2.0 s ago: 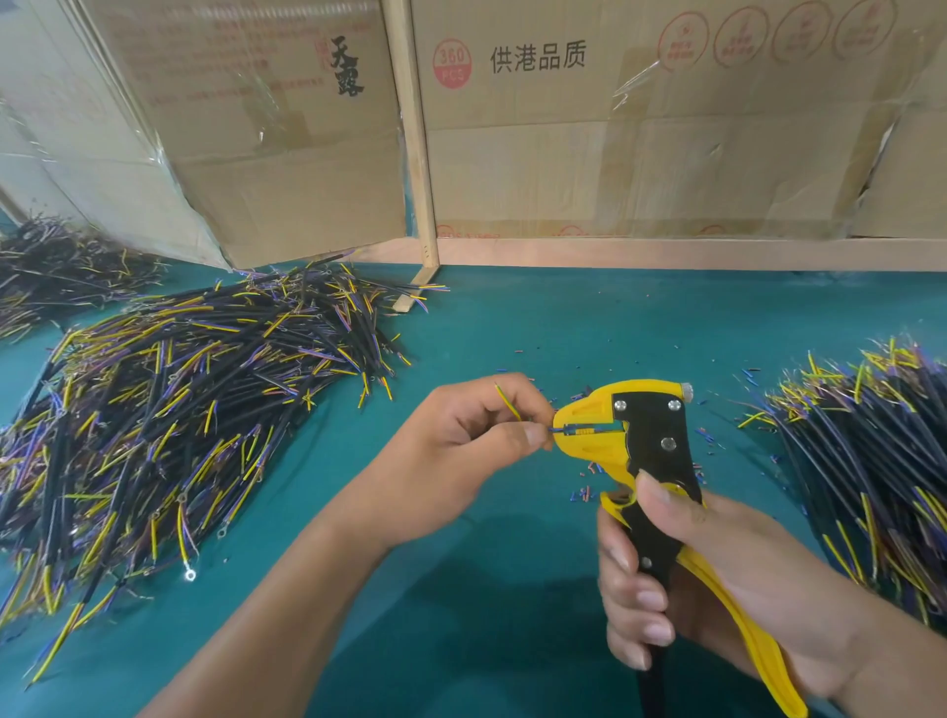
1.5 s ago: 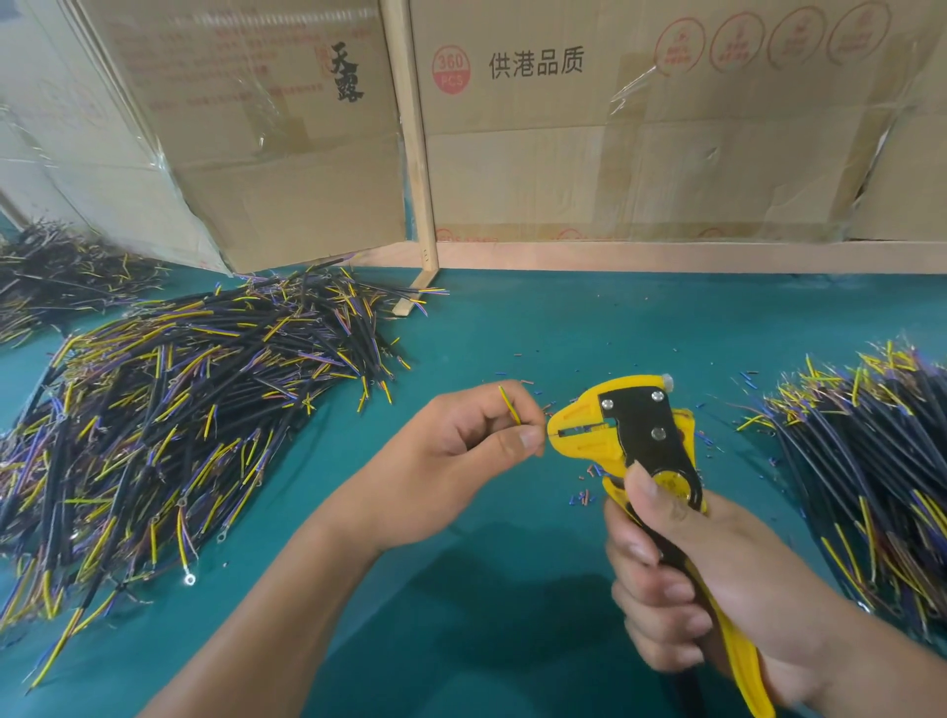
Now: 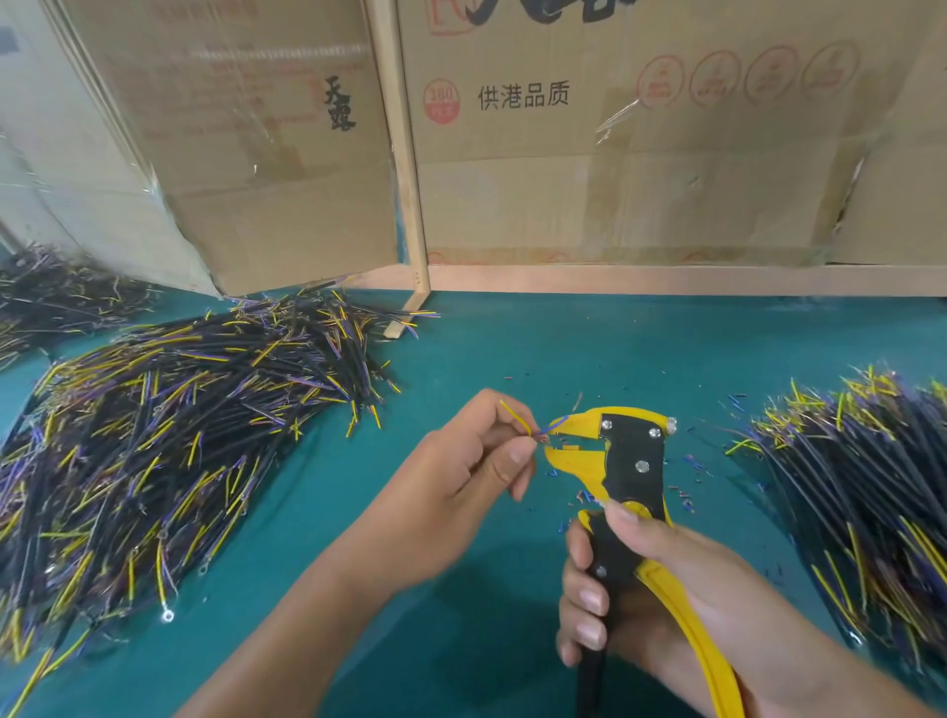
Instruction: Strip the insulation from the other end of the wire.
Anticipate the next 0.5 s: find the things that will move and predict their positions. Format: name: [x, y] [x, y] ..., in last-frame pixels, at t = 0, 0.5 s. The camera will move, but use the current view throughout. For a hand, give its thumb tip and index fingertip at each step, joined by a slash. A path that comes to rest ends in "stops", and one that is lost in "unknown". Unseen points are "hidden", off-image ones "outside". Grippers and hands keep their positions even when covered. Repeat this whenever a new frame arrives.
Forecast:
black cable with colored inner wires: [521, 434] [537, 450]
left hand: [531, 431]/[538, 441] [542, 445]/[551, 463]

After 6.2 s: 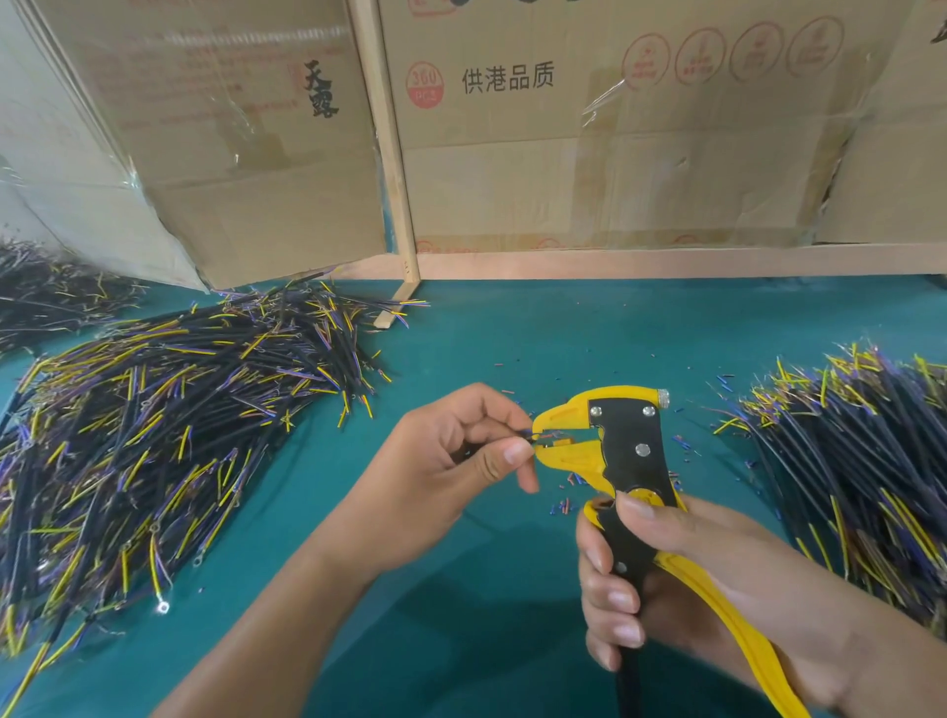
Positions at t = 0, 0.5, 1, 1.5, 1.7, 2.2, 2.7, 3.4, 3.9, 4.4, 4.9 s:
black cable with colored inner wires: [471, 450] [497, 450] [510, 436] [519, 438] [522, 437] [525, 439] [525, 435] [523, 429] [523, 436] [522, 440] [520, 444]
left hand: [528, 439]/[530, 440] [563, 472]/[539, 443] [493, 400]/[528, 450] [509, 399]/[530, 454] [510, 397]/[536, 451] [521, 406]/[515, 461] [526, 404]/[500, 448] [513, 395]/[494, 424] [518, 397]/[499, 428] [517, 398]/[493, 436] [514, 404]/[493, 440]
right hand: [596, 504]/[585, 567] [599, 497]/[597, 576] [595, 504]/[582, 573] [597, 503]/[585, 574] [596, 500]/[591, 575] [591, 503]/[598, 580] [601, 511]/[607, 585] [605, 506]/[596, 574] [603, 493]/[589, 574] [610, 493]/[591, 575] [601, 491]/[598, 584]

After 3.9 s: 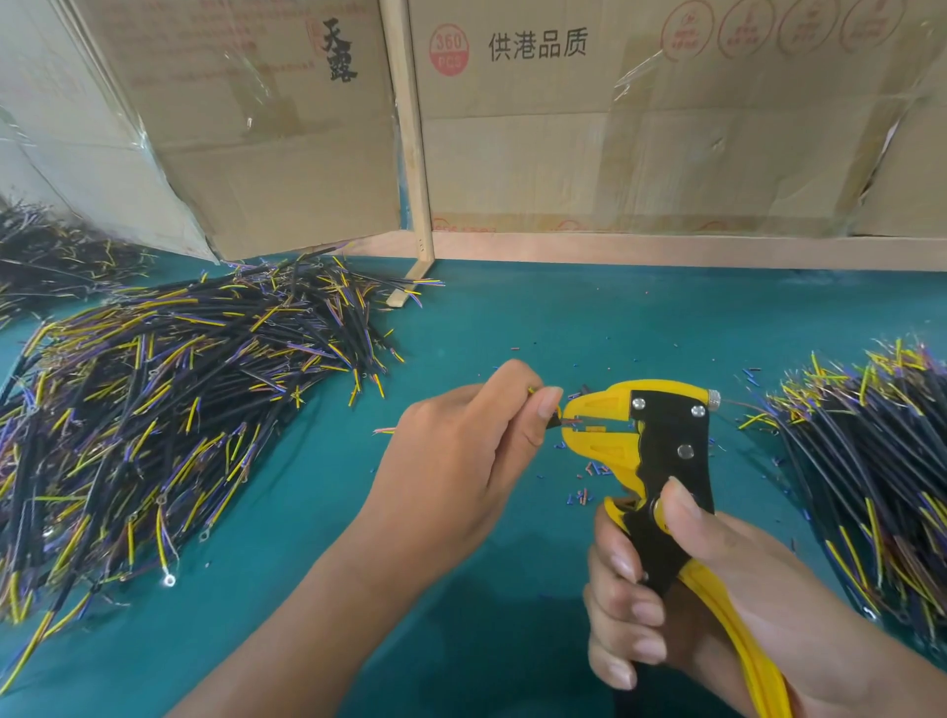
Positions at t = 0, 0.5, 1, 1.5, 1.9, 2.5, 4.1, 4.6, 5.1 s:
yellow and black wire stripper: [672, 511] [671, 512] [672, 514] [678, 512] [683, 497] [697, 482] hidden hidden hidden
black cable with colored inner wires: [552, 422] [550, 426] [547, 431] [540, 430] [529, 432] [505, 426] hidden hidden hidden
left hand: [549, 380]/[525, 413] [548, 381]/[518, 420] [543, 388]/[516, 425] [545, 396]/[526, 411] [535, 398]/[518, 408] [546, 426]/[525, 432] unknown
right hand: [640, 486]/[619, 571] [649, 487]/[621, 572] [638, 484]/[629, 582] [633, 499]/[643, 587] [651, 499]/[661, 579] [668, 486]/[674, 570] unknown

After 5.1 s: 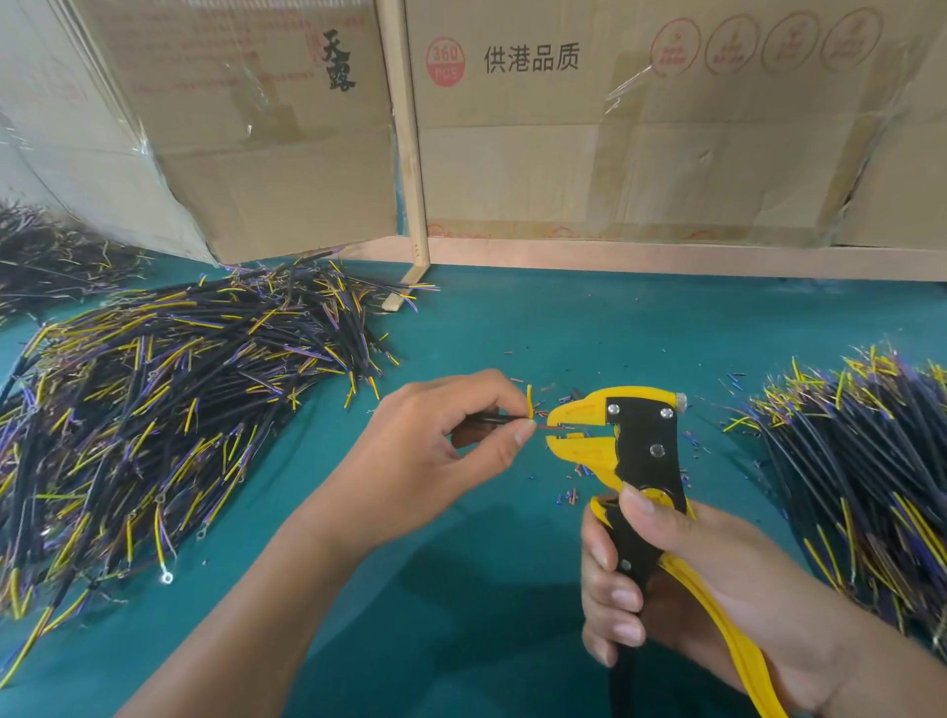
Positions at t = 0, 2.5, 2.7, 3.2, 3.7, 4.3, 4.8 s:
yellow and black wire stripper: hidden [660, 501] [667, 500] [668, 501] [669, 501] [673, 483] [671, 476]

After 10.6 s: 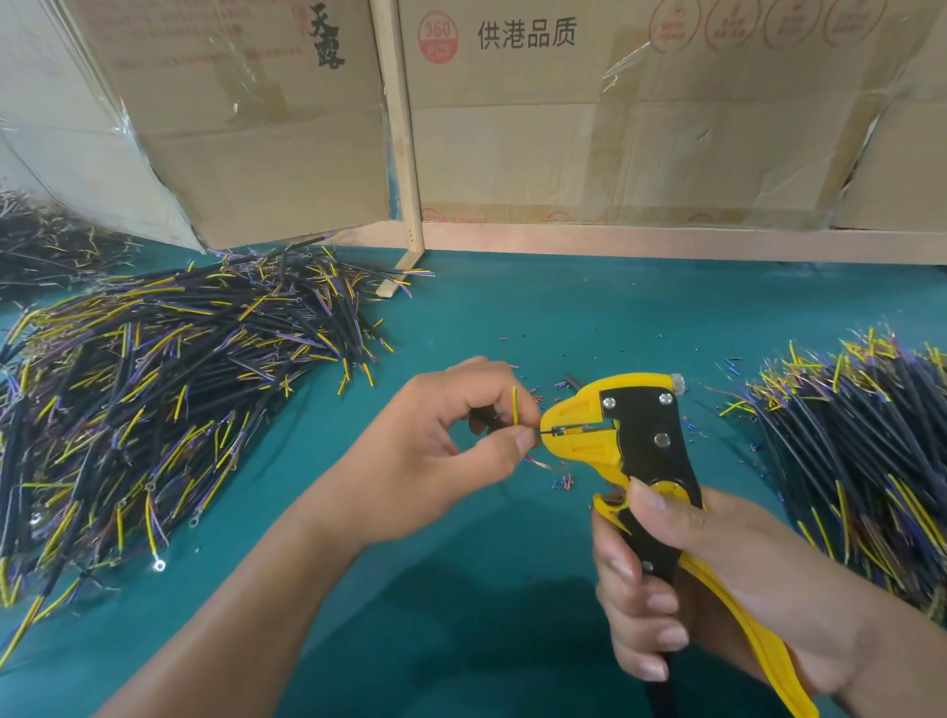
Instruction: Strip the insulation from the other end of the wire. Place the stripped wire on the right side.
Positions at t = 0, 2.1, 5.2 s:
yellow and black wire stripper: [666, 500] [653, 456] [649, 449]
black cable with colored inner wires: [491, 419] [446, 387] hidden
left hand: [531, 427]/[524, 447] [500, 378]/[461, 406] [621, 279]/[631, 284]
right hand: [519, 454]/[545, 542] [659, 440]/[623, 480] [615, 455]/[571, 462]

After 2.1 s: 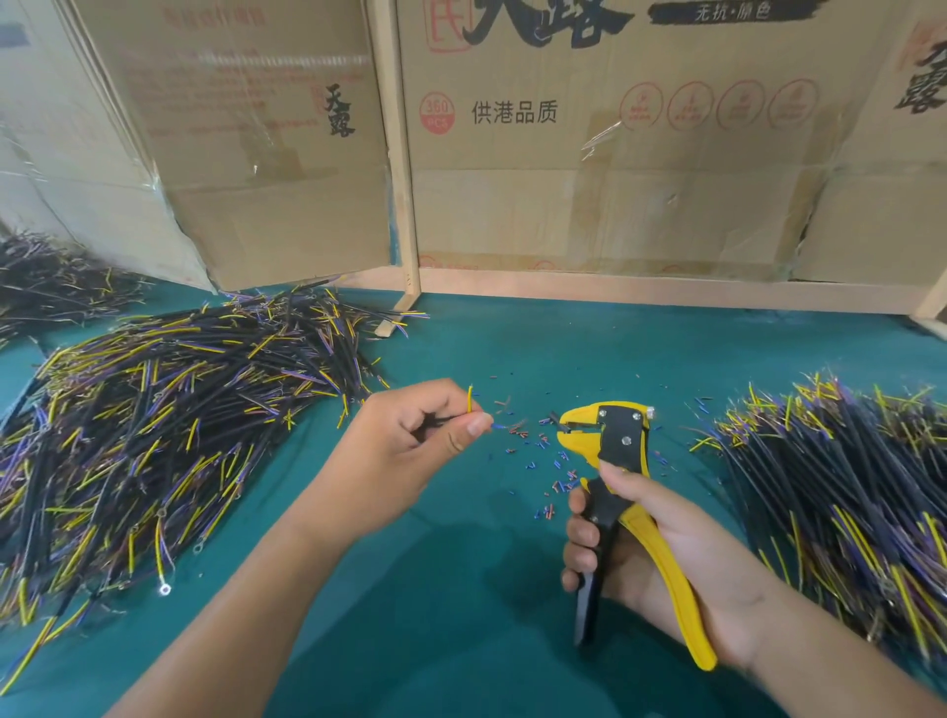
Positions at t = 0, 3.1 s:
left hand: [485, 414]/[451, 439] [594, 327]/[603, 332]
right hand: [624, 471]/[596, 507] [585, 484]/[549, 490]

